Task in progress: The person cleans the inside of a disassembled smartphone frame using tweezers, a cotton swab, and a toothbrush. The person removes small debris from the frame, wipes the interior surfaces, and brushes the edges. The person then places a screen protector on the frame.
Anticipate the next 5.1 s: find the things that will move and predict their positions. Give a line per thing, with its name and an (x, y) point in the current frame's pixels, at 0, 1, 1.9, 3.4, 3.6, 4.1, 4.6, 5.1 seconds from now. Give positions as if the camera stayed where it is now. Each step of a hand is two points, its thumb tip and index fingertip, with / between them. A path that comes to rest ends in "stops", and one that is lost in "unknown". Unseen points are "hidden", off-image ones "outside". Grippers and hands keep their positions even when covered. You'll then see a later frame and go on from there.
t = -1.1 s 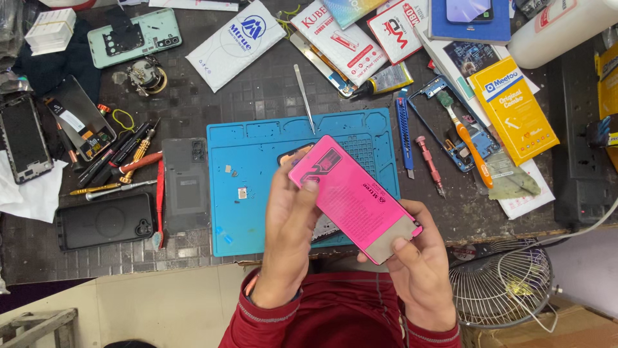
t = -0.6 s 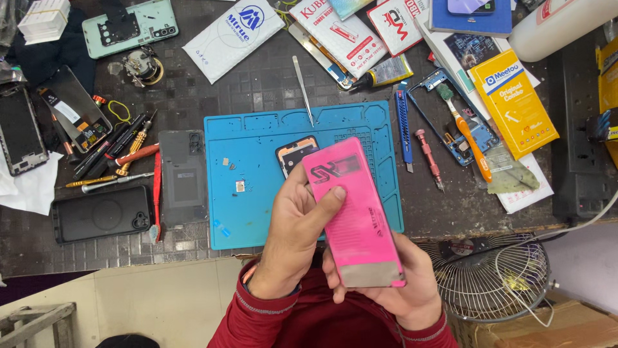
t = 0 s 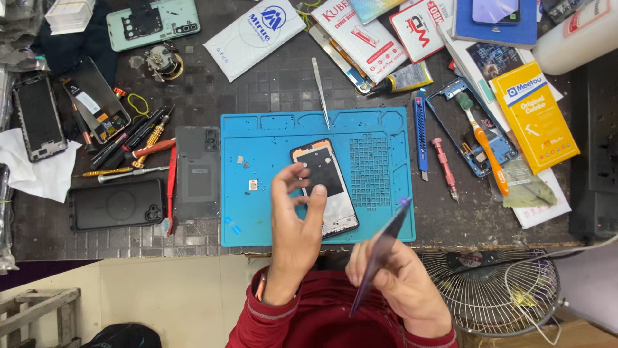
replacement phone screen with pink back and black-purple front film: (380, 256) (375, 171) (371, 207) (359, 198) (355, 197) (346, 196) (346, 196) (341, 194)
left hand: (318, 190)/(306, 169) (328, 195)/(322, 185) (307, 187)/(333, 165) (326, 196)/(335, 178) (328, 195)/(336, 178) (315, 184)/(343, 173) (311, 186)/(341, 179) (307, 184)/(354, 179)
right hand: (383, 276)/(366, 260) (372, 190)/(365, 175) (369, 242)/(383, 200) (363, 231)/(373, 189) (360, 229)/(368, 189) (354, 227)/(364, 180) (354, 227)/(370, 178) (350, 228)/(370, 181)

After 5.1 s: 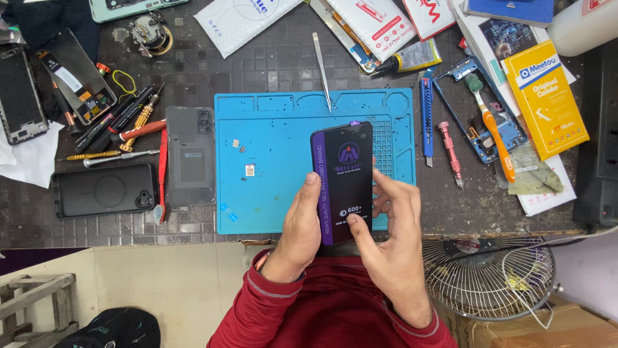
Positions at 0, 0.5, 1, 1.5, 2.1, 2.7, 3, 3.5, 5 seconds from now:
replacement phone screen with pink back and black-purple front film: (344, 183) (341, 182) (345, 191) (350, 194) hidden hidden hidden hidden hidden
disassembled smartphone frame with battery: hidden hidden hidden hidden (325, 192) (302, 200) (297, 198) (295, 197) (315, 195)
left hand: (308, 172)/(358, 167) (304, 171)/(358, 159) (316, 179)/(351, 159) (320, 183)/(344, 162) (333, 184)/(326, 144) (267, 166)/(319, 143) (265, 174)/(312, 142) (276, 175)/(316, 143) (304, 163)/(341, 154)
right hand: (353, 217)/(376, 169) (347, 218)/(376, 171) (365, 216)/(377, 187) (374, 217)/(381, 202) (340, 236)/(349, 219) (353, 252)/(375, 229) (348, 252)/(374, 227) (344, 256)/(343, 238) (339, 259)/(337, 241)

